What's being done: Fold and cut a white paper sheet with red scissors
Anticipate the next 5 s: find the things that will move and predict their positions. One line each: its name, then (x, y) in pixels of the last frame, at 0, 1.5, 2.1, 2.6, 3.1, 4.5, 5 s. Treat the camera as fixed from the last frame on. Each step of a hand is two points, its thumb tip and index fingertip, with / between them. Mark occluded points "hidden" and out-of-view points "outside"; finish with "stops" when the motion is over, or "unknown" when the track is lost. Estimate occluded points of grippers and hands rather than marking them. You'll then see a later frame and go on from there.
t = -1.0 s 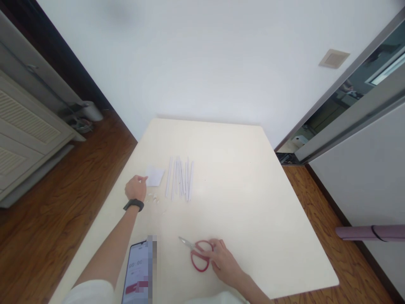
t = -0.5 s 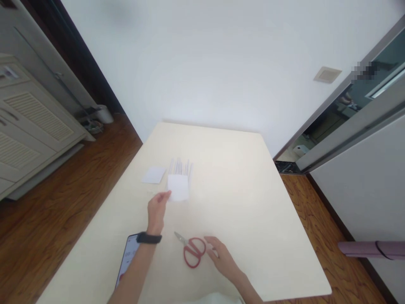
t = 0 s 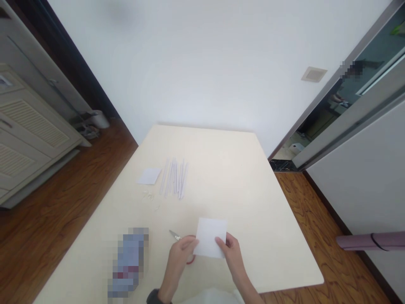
white paper sheet: (211, 237) (217, 232) (218, 235) (219, 236) (218, 237) (233, 242) (233, 244)
left hand: (197, 239)/(197, 234) (210, 242)/(207, 241) (210, 238)/(213, 232) (214, 245)/(216, 233) (213, 250)/(217, 236) (213, 258)/(213, 260) (212, 258)/(213, 261)
right hand: (215, 237)/(214, 231) (233, 235)/(224, 220) (231, 242)/(219, 230) (227, 253)/(220, 230) (229, 253)/(221, 234) (225, 248)/(223, 239) (225, 250)/(224, 234)

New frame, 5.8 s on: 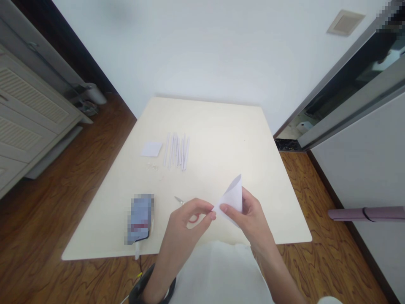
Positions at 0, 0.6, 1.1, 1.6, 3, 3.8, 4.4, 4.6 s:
white paper sheet: (232, 202) (229, 202) (225, 210) (226, 211) (219, 201) (215, 197) stops
left hand: (212, 213)/(212, 213) (209, 212)/(210, 216) (205, 212)/(205, 218) (205, 213)/(205, 218) (200, 209)/(199, 212) (198, 206)/(197, 212) stops
right hand: (222, 205)/(222, 195) (220, 208)/(221, 198) (232, 199)/(232, 202) (233, 198)/(236, 203) (225, 208)/(227, 211) stops

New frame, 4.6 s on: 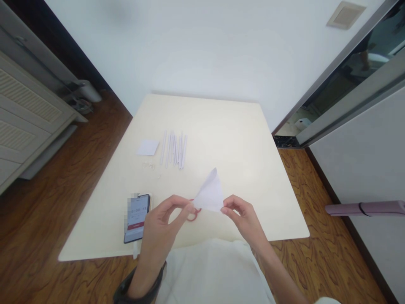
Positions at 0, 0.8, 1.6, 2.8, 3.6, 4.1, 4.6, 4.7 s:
white paper sheet: (210, 195) (223, 224) (218, 210) (220, 211) (218, 218) (216, 217) (213, 206) (213, 206)
left hand: (193, 205)/(192, 212) (193, 228)/(206, 224) (203, 209)/(203, 208) (205, 209)/(203, 216) (204, 210)/(202, 218) (201, 211)/(199, 217) (198, 205)/(196, 208) (199, 205)/(197, 208)
right hand: (223, 208)/(224, 211) (231, 199)/(223, 224) (227, 204)/(226, 213) (218, 209)/(216, 206) (227, 199)/(229, 209) (233, 193)/(235, 200) (219, 206)/(217, 213) (217, 207)/(217, 216)

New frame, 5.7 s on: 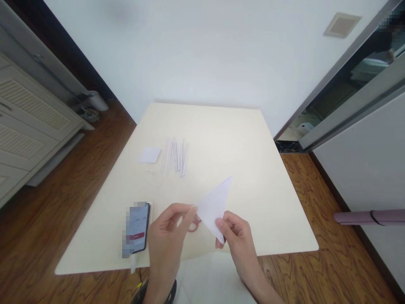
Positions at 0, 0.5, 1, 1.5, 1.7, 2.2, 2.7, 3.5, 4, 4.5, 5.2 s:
white paper sheet: (215, 208) (208, 202) (210, 208) (211, 223) (216, 218) (222, 225) (221, 214) (216, 230) (223, 222) (231, 219) (195, 224)
left hand: (195, 209)/(193, 213) (195, 206)/(192, 207) (210, 220)/(211, 224) (215, 230)/(217, 243) (220, 244)/(218, 265) (228, 263)/(211, 300) (223, 250)/(210, 277) (215, 244)/(203, 281) (224, 245)/(216, 277) (222, 249)/(215, 267) (198, 231)/(185, 258)
right hand: (217, 218)/(217, 235) (214, 221)/(218, 234) (213, 226)/(218, 238) (215, 239)/(224, 266) (218, 230)/(223, 255) (221, 251)/(237, 259) (221, 216)/(216, 220) (261, 193)/(258, 206) (222, 232)/(239, 257) (225, 224)/(235, 254) (217, 239)/(229, 265)

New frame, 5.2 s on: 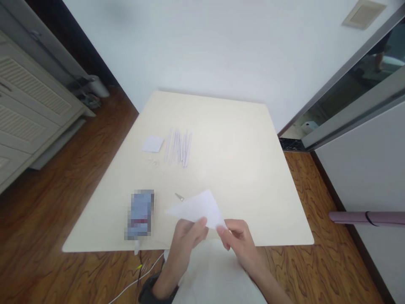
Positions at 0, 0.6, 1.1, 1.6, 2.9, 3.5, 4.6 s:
white paper sheet: (200, 210) (198, 216) (192, 213) (200, 216) (204, 232) (204, 238) (202, 242)
red-handled scissors: (186, 203) (202, 203) (213, 204) (243, 224) (247, 247) (247, 258) (238, 264)
left hand: (204, 217)/(191, 241) (199, 220)/(196, 213) (199, 217)/(198, 201) (207, 221)/(210, 208) (216, 218)/(212, 225) (215, 222)/(213, 228) (218, 223)/(217, 230)

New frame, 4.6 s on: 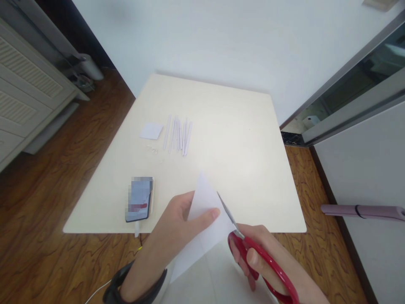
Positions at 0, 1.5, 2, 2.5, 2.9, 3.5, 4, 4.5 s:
white paper sheet: (204, 225) (206, 226) (209, 230) (211, 232) stops
red-handled scissors: (244, 244) (243, 243) (243, 240) (243, 239) (242, 236) stops
right hand: (246, 254)/(234, 250) (238, 257)/(245, 264) (238, 245)/(242, 255) (236, 240)/(238, 251) (237, 239)/(235, 252) (236, 236)/(235, 255) (234, 237)/(236, 251) (234, 238)/(232, 253)

